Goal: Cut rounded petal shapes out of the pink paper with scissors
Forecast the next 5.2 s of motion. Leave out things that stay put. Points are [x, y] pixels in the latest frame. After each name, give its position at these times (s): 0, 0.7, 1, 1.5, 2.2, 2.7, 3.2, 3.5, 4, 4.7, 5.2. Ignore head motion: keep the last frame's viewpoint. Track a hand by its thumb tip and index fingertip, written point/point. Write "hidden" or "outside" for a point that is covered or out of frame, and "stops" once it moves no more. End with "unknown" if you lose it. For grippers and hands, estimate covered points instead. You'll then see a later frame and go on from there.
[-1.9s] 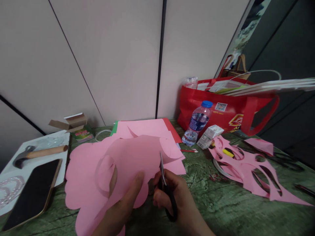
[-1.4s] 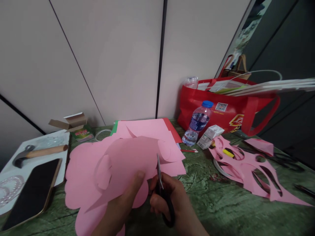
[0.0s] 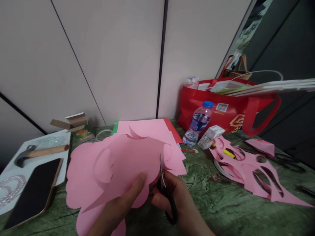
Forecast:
pink paper piece: [135, 164] [134, 162] [133, 162] [133, 162] [135, 163] [134, 163] [133, 162] [133, 161] [132, 161] [130, 160] [130, 159]
left hand: [140, 172]/[131, 167] [140, 170]/[133, 165] [139, 169]/[134, 166] [140, 169]/[133, 166] [144, 171]/[138, 170] [143, 171]/[136, 173] [143, 169]/[137, 166] [144, 170]/[137, 166] [141, 169]/[137, 164] [141, 169]/[138, 166] [139, 169]/[136, 165]

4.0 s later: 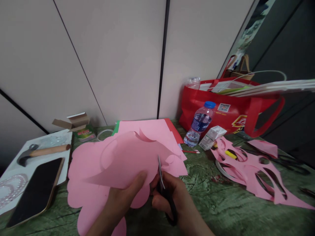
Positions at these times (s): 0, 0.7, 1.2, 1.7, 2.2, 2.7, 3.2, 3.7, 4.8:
left hand: [142, 169]/[138, 164] [142, 169]/[139, 166] [141, 169]/[137, 165] [140, 169]/[138, 168] [143, 170]/[138, 170] [144, 170]/[137, 166] [139, 169]/[135, 170] [140, 168]/[135, 164] [145, 169]/[141, 170]
right hand: [148, 203]/[153, 192] [147, 209]/[153, 192] [147, 205]/[152, 193] [142, 209]/[150, 193] [144, 210]/[151, 189] [147, 209]/[152, 191] [144, 211]/[152, 194] [144, 211]/[151, 194] [146, 208]/[151, 192]

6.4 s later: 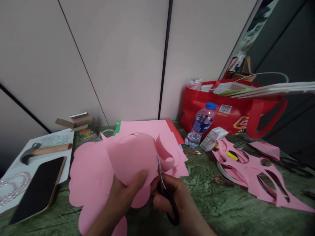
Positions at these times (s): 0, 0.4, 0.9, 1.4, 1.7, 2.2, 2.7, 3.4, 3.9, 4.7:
pink paper piece: [133, 160] [133, 160] [134, 160] [137, 162] [138, 163] [137, 162] [137, 163] [137, 161] [137, 157] [140, 162]
left hand: [144, 169]/[143, 168] [143, 167]/[143, 165] [143, 164]/[143, 170] [149, 170]/[144, 167] [149, 169]/[146, 164] [148, 170]/[149, 169] [146, 170]/[145, 171] [145, 169]/[146, 174] [143, 165]/[142, 166] [148, 172]/[144, 175]

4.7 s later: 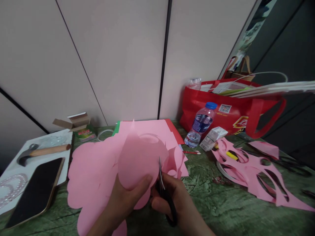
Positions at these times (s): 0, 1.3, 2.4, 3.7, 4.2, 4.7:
left hand: [148, 172]/[144, 176] [146, 171]/[142, 175] [152, 175]/[148, 176] [147, 173]/[143, 175] [150, 173]/[148, 171] [152, 175]/[150, 168]
right hand: [149, 206]/[152, 192] [146, 202]/[153, 197] [147, 207]/[158, 193] [148, 200]/[153, 193] [145, 205]/[154, 194] [145, 209]/[158, 195]

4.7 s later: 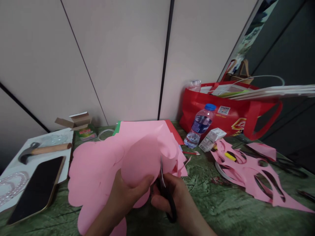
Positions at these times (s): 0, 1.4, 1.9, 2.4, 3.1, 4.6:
left hand: [152, 173]/[150, 167] [149, 172]/[146, 166] [147, 172]/[142, 178] [146, 172]/[142, 178] [148, 173]/[146, 168] [153, 173]/[150, 166]
right hand: [145, 207]/[158, 193] [146, 202]/[151, 190] [150, 190]/[148, 189] [146, 201]/[149, 190] [148, 203]/[153, 188] [147, 203]/[152, 182]

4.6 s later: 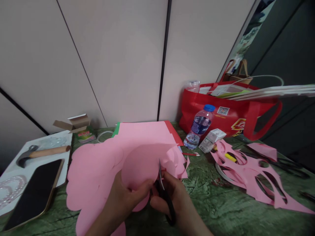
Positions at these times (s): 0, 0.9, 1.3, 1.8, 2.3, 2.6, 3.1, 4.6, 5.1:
left hand: [152, 177]/[149, 169] [151, 178]/[147, 169] [150, 177]/[148, 169] [148, 176]/[146, 168] [147, 173]/[145, 182] [149, 177]/[144, 167] [148, 176]/[144, 171] [150, 176]/[143, 170] [149, 177]/[142, 166]
right hand: [145, 208]/[151, 186] [147, 206]/[154, 191] [148, 205]/[154, 190] [145, 208]/[153, 191] [143, 208]/[151, 194] [146, 208]/[153, 188] [147, 206]/[154, 191] [145, 209]/[151, 189] [145, 207]/[152, 190]

